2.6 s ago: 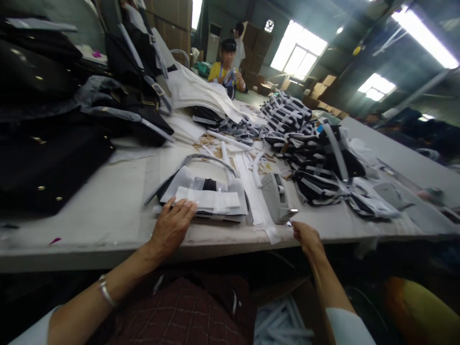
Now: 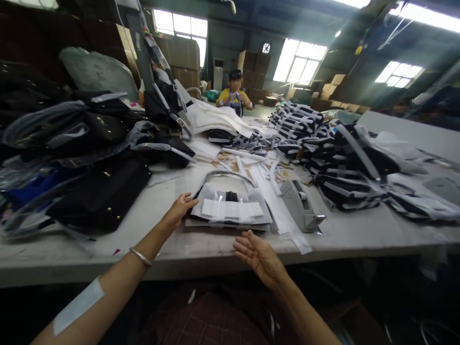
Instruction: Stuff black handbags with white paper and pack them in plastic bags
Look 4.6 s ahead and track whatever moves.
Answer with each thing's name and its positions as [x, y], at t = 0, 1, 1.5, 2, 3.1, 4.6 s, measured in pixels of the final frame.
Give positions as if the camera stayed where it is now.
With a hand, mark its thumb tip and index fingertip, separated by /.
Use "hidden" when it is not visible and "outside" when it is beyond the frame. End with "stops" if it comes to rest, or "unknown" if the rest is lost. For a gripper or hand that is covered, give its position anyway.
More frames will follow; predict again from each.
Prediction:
black handbag wrapped in white paper: [229, 204] [240, 224] stops
paper hang tag with string: hidden hidden hidden [209, 161] [193, 224] [193, 228]
left hand: [199, 198]/[193, 194] [214, 201]/[211, 200] [208, 172]/[207, 170] [210, 157]/[209, 157] [203, 205]/[204, 206] [200, 205]/[200, 211]
right hand: [250, 229]/[244, 233] [232, 246]/[224, 254] unknown

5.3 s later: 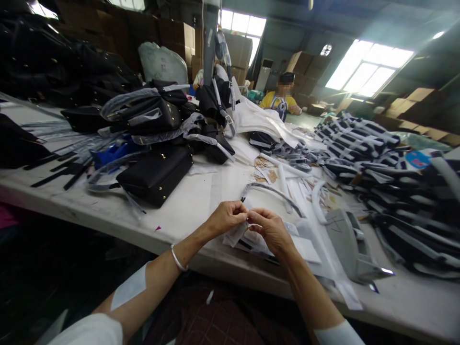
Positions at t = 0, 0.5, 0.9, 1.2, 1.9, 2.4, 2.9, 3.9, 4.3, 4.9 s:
paper hang tag with string: [236, 235] [235, 236] [239, 234] [234, 240] [239, 200] hidden hidden hidden hidden [234, 176]
left hand: [247, 216]/[247, 219] [247, 214]/[247, 217] [244, 214]/[241, 217] [241, 220]/[239, 224] [240, 197]/[246, 198] [239, 192]/[240, 194] [239, 181]/[240, 185] [235, 190]/[245, 187] [237, 188]/[239, 183] [231, 171]/[230, 176]
right hand: [250, 212]/[250, 216] [250, 212]/[251, 216] [264, 215]/[264, 215] [273, 205]/[270, 210] [248, 201]/[250, 200] [253, 204]/[250, 200] [256, 193]/[258, 194] [237, 193]/[239, 192] [235, 190]/[243, 190] [242, 193]/[241, 190]

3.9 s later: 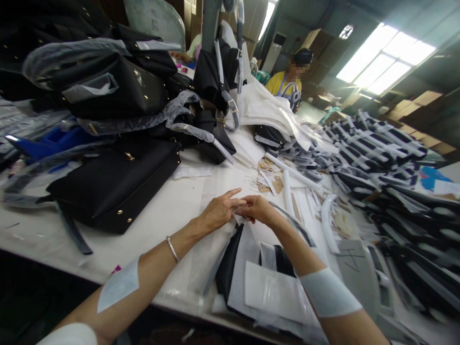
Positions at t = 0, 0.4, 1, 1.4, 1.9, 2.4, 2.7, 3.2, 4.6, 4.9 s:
paper hang tag with string: hidden hidden [234, 191] [234, 228] [232, 216] stops
left hand: [234, 207]/[247, 204] [237, 206]/[240, 199] [232, 185]/[229, 189] [231, 225]/[224, 224] [225, 194]/[226, 191] [259, 205]/[257, 200] [268, 204]/[265, 201] [270, 203]/[266, 204] [265, 201]/[268, 204] [259, 199]/[265, 201]
right hand: [235, 212]/[238, 210] [235, 210]/[245, 208] [242, 214]/[241, 206] [244, 217]/[239, 212] [295, 260]/[290, 239] [305, 242]/[297, 234] [291, 205]/[294, 208] [305, 202]/[307, 200] [282, 222]/[280, 221] [269, 218]/[267, 210]

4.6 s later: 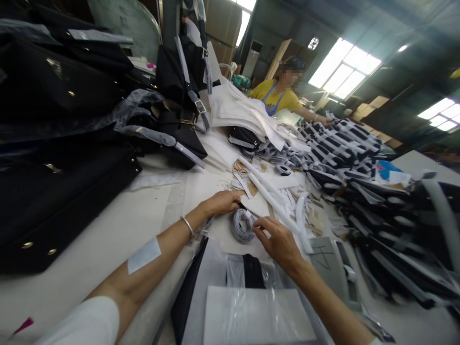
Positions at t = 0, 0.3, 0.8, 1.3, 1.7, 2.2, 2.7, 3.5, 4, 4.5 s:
coiled plastic-wrapped strap: [244, 225] [239, 229] [229, 220] [230, 223] [226, 221] [226, 219] [226, 220] [227, 220] stops
small paper strip: hidden hidden hidden hidden hidden hidden hidden [259, 210] [230, 223] [233, 225]
left hand: [237, 207]/[241, 209] [232, 205]/[239, 207] [230, 209]/[227, 209] [227, 211]/[230, 209] [224, 209]/[223, 206] [223, 208]/[224, 206] [224, 208]/[223, 206] [226, 209]/[223, 205] [225, 207]/[226, 202] [227, 208]/[230, 201]
right hand: [253, 228]/[251, 227] [242, 225]/[239, 216] [234, 211]/[234, 204] [261, 196]/[257, 197] [282, 196]/[280, 196] [297, 200]/[295, 203] unknown

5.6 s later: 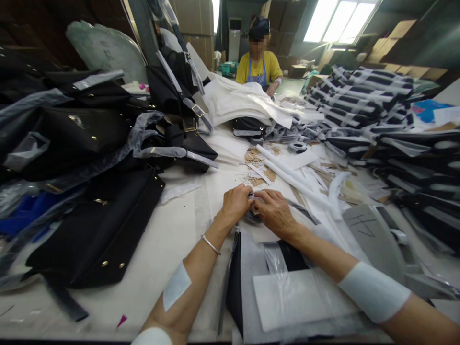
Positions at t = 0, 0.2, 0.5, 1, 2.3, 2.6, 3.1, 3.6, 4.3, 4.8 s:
small paper strip: [252, 196] [251, 196] [248, 194] [241, 197] [254, 186] [253, 188] [255, 192] [255, 201] [254, 203] [247, 196]
left hand: [252, 199]/[253, 193] [252, 198]/[252, 194] [248, 185]/[247, 195] [258, 191]/[253, 195] [260, 192]/[251, 192] [261, 196]/[250, 193] [253, 199]/[249, 194] [253, 201]/[252, 199] [255, 202]/[253, 199] [253, 197]/[248, 194]
right hand: [257, 205]/[254, 206] [258, 202]/[251, 201] [260, 201]/[251, 195] [260, 201]/[249, 196] [252, 201]/[255, 190] [252, 198]/[252, 191] [252, 197]/[260, 195] [251, 197]/[254, 195] [261, 204]/[250, 198] [382, 214]/[372, 203]

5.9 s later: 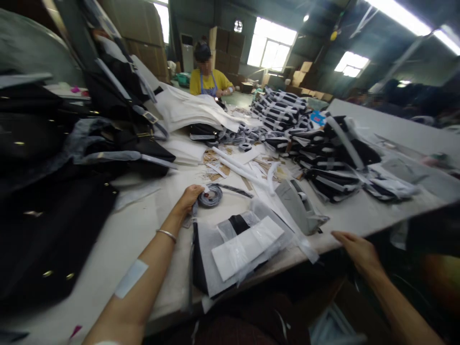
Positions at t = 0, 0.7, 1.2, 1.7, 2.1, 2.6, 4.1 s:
coiled plastic-wrapped strap: [210, 196] [208, 198] [209, 198] [208, 199] [211, 200] [213, 197] [219, 194]
piece of clear tape: [331, 233] [208, 189] [210, 188] hidden hidden hidden hidden
left hand: [207, 189]/[205, 192] [206, 190]/[204, 190] [206, 191]/[204, 190] [204, 188]/[205, 191] [205, 193]/[207, 192] [208, 194]/[205, 188] [221, 266]/[230, 242]
right hand: [333, 231]/[335, 235] [203, 192]/[211, 186] [205, 192]/[214, 191] [206, 190]/[203, 188] [206, 191]/[202, 189] [209, 191]/[208, 190] [256, 262]/[253, 230]

